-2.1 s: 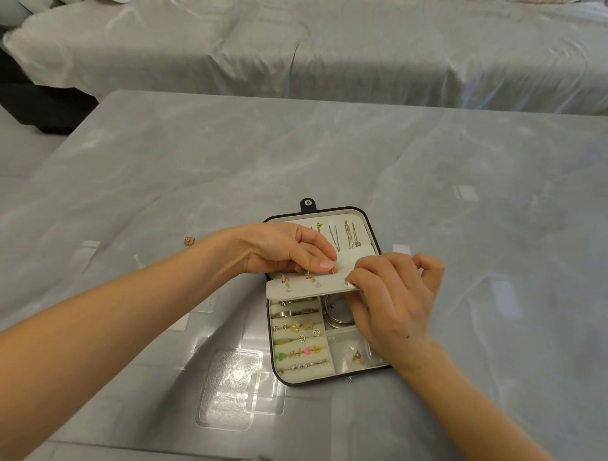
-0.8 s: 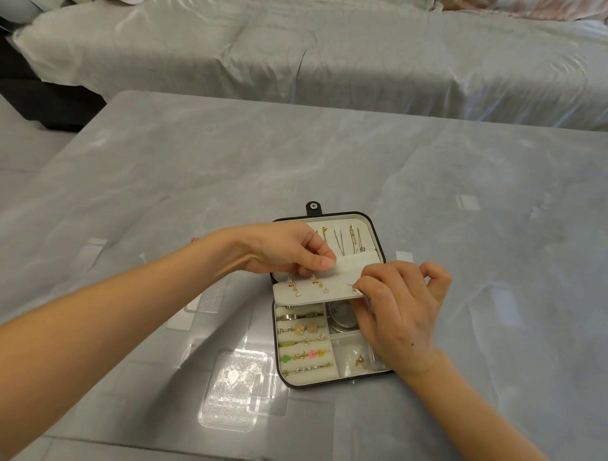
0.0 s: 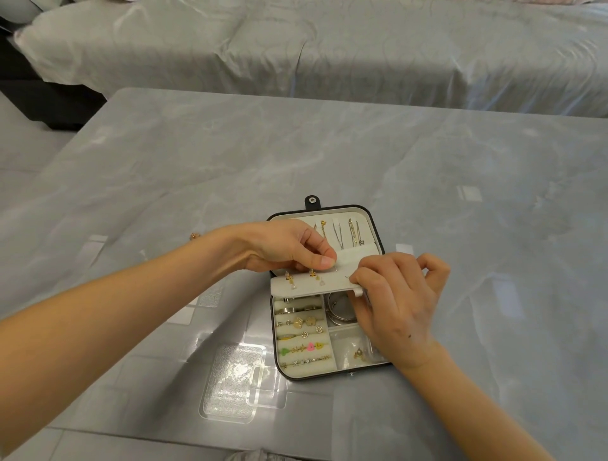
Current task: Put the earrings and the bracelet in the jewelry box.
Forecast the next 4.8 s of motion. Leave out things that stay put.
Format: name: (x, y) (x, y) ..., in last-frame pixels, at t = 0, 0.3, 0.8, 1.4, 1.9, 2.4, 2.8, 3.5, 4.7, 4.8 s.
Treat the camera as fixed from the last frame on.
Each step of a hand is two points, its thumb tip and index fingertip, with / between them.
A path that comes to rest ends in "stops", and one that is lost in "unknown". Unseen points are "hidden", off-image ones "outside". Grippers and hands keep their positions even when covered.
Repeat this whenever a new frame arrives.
black jewelry box: (329, 293) (329, 293) (329, 292) (329, 292) (330, 293) (330, 290) (339, 283) (339, 291) stops
black clover stud earring: (195, 236) (195, 236) (195, 236) (195, 236) (195, 236) (195, 236) (226, 232) (309, 224) (344, 242) (345, 243)
left hand: (330, 266)/(333, 269) (331, 266)/(333, 269) (333, 267)/(335, 269) (333, 272)/(339, 275) (339, 268)/(339, 269) (283, 198)/(289, 213) (200, 234)/(194, 234) (310, 223)/(316, 233) (287, 193)/(288, 192) (283, 194)/(284, 194)
right hand: (355, 259)/(361, 269) (355, 259)/(360, 269) (354, 260)/(360, 267) (356, 262)/(361, 270) (359, 261)/(361, 270) (345, 251)/(353, 247) (305, 215)/(312, 188) (309, 227)/(307, 219) (344, 241)/(342, 240) (344, 242)/(342, 240)

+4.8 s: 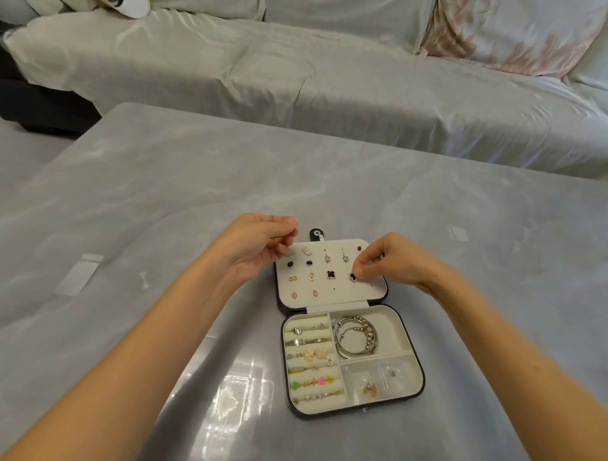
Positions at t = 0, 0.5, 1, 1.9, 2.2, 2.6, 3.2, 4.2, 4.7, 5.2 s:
left hand: (297, 226)/(299, 226) (284, 227)/(285, 228) (268, 224)/(269, 225) (291, 229)/(294, 232) (294, 248)/(299, 252) (351, 281)/(358, 282) (363, 293)/(370, 298) (369, 299)/(372, 299) (368, 293)/(369, 295) (296, 230)/(298, 235)
right hand: (350, 275)/(349, 273) (350, 272)/(353, 267) (318, 232)/(319, 237) (355, 269)/(348, 223) (363, 278)/(384, 250) (379, 302)/(401, 292) (379, 297)/(402, 291) (377, 298)/(403, 293) (384, 293)/(403, 285) (366, 280)/(380, 241)

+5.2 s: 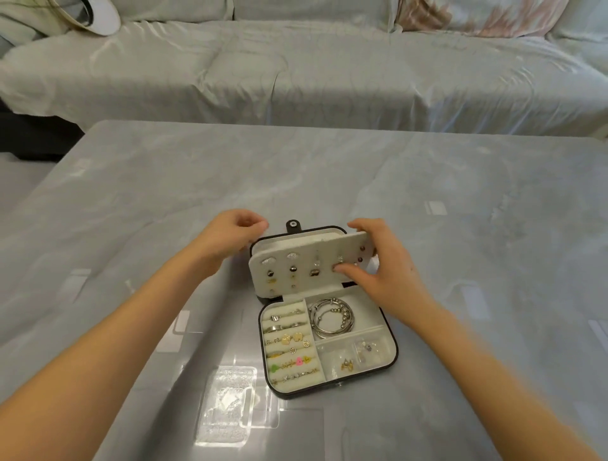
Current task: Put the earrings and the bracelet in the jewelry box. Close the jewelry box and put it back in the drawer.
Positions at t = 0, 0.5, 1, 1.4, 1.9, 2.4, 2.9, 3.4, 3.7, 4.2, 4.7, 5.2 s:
black jewelry box: (321, 309) (320, 305) (319, 301) (320, 303) (324, 340) (326, 335) (323, 337) (326, 332) (325, 333) (323, 342) outside outside
left hand: (268, 224)/(272, 229) (258, 205)/(257, 238) (271, 221)/(270, 226) (272, 230)/(266, 225) (295, 363)/(289, 332) (294, 393)/(299, 376) (318, 401)/(301, 381) (314, 391)/(300, 380) (316, 393)/(299, 381) (265, 359)/(278, 350) outside outside
right hand: (335, 264)/(344, 224) (321, 219)/(318, 217) (302, 199)/(331, 222) (302, 228)/(313, 221) (356, 323)/(347, 318) (362, 362)/(353, 361) (349, 430)/(343, 364) (337, 387)/(327, 347) (334, 391)/(331, 353) (368, 330)/(383, 347) outside outside

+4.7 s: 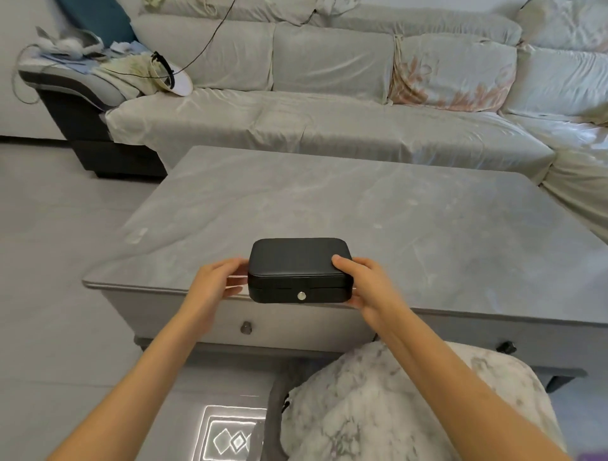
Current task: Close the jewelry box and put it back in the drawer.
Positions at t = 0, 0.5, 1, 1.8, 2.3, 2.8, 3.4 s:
black jewelry box: (300, 270) (305, 350) (327, 347) (317, 345) (299, 362) (302, 323) hidden
gray drawer with metal knob: (242, 321) (242, 321) (239, 330) (227, 370) (224, 385) (237, 347) (248, 317)
left hand: (241, 261)/(255, 267) (243, 325)/(242, 328) (241, 339)/(243, 335) (217, 356)/(215, 363) (213, 371)/(213, 374) (211, 326)/(214, 329) (204, 302)/(221, 300)
right hand: (331, 259)/(334, 263) (327, 335)/(333, 337) (353, 334)/(356, 336) (336, 334)/(347, 334) (334, 369)/(334, 363) (318, 352)/(310, 351) (324, 334)/(312, 304)

